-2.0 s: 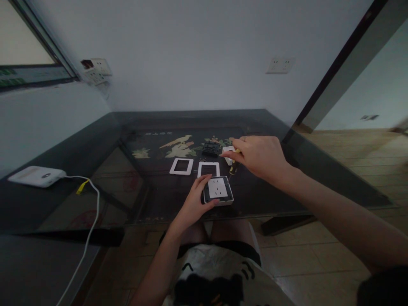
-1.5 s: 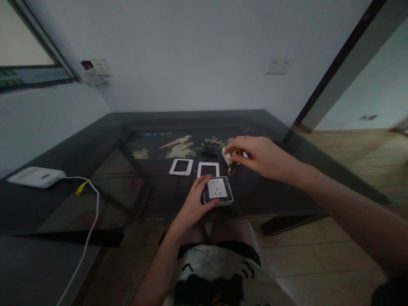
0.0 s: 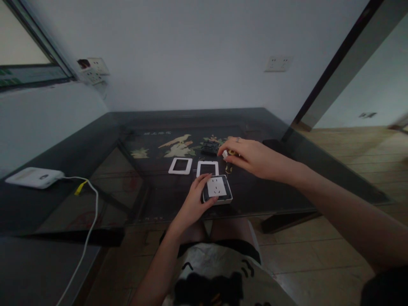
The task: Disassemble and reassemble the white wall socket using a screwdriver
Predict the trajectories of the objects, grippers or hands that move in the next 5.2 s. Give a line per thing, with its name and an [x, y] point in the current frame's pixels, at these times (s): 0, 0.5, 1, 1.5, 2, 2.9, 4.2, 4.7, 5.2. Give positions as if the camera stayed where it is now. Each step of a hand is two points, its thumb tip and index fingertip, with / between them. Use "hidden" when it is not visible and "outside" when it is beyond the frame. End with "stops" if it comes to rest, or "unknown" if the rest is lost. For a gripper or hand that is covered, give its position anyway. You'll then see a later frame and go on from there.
yellow and black screwdriver: [229, 165] [231, 166] [232, 163] [234, 147] [208, 168] [206, 171] stops
left hand: [216, 197]/[213, 176] [215, 197]/[213, 176] [214, 197]/[213, 176] [215, 197]/[212, 175] [198, 185]/[199, 175] [197, 155]/[198, 154] [196, 158]/[195, 158] [195, 160]/[197, 159] [197, 155]/[197, 156]
right hand: [225, 158]/[219, 158] [232, 162]/[226, 169] [232, 160]/[226, 166] [241, 144]/[237, 143] [214, 166]/[211, 165] [220, 166]/[216, 167] [224, 169]/[220, 171] [224, 168]/[220, 171] [223, 173]/[218, 172]

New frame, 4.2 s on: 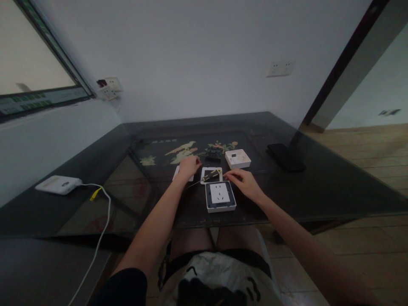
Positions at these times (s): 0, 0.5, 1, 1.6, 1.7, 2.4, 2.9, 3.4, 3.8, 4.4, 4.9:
small metal screw: hidden hidden hidden [204, 179] [206, 184] [210, 187] [211, 189] [211, 189] [210, 190] [210, 192] hidden
left hand: [201, 164]/[200, 165] [200, 167]/[202, 166] [201, 162]/[201, 162] [205, 184]/[204, 180] [206, 187]/[204, 183] [209, 190]/[210, 188] [211, 191]/[212, 189] [210, 191]/[211, 190] [209, 192]/[210, 191] [210, 193]/[211, 194] [206, 188]/[208, 187]
right hand: [228, 175]/[223, 177] [228, 174]/[224, 177] [226, 179]/[221, 178] [216, 207]/[212, 184] stops

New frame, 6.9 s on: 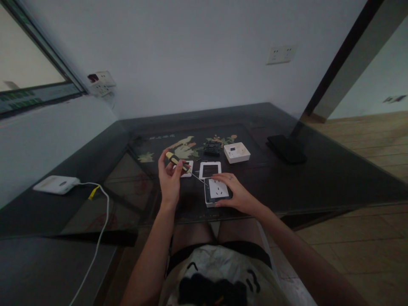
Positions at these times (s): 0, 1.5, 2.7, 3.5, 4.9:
yellow and black screwdriver: [183, 167] [192, 167] [199, 162] [202, 164] [203, 164]
left hand: [183, 161]/[168, 150] [198, 170]/[186, 149] [204, 160]/[201, 145] [205, 156]/[207, 148] [204, 151]/[207, 147]

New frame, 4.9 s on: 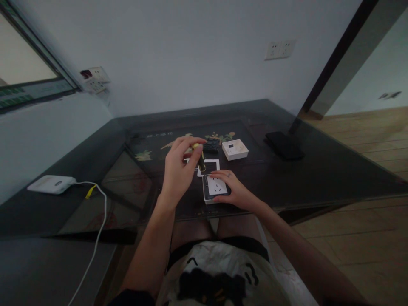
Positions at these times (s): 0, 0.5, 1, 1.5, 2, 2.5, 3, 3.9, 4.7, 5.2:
right hand: [212, 201]/[209, 178] [212, 200]/[209, 177] [212, 200]/[209, 177] [212, 200]/[208, 177] [212, 200]/[209, 177] [212, 199]/[208, 177] [221, 181]/[210, 175] [221, 179]/[210, 175] [209, 199]/[204, 177] [208, 199]/[203, 176]

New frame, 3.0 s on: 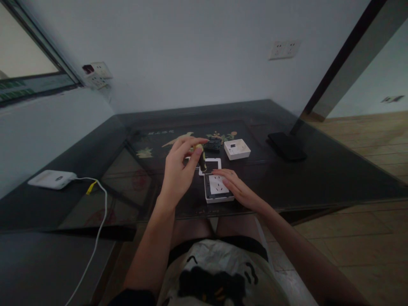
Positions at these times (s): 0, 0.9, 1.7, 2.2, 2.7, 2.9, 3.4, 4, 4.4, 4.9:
right hand: [223, 180]/[212, 174] [224, 179]/[212, 174] [211, 198]/[206, 176] [210, 198]/[205, 175] [213, 199]/[206, 174] [210, 201]/[204, 176] [211, 199]/[204, 176] [211, 201]/[204, 175] [222, 207]/[210, 174] [226, 199]/[215, 172]

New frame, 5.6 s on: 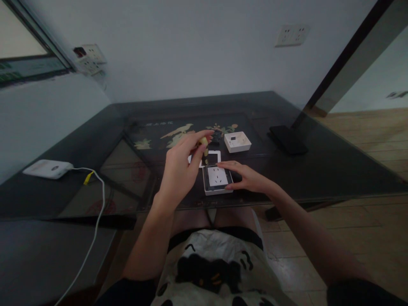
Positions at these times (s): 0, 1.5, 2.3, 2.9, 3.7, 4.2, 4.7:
yellow and black screwdriver: [205, 154] [205, 151] [206, 153] [204, 154] [205, 153] [208, 155] [194, 151]
left hand: [206, 145]/[216, 134] [205, 143]/[213, 132] [210, 144]/[213, 134] [209, 143]/[209, 137] [207, 144]/[211, 134] [209, 149]/[217, 140] [194, 144]/[197, 132]

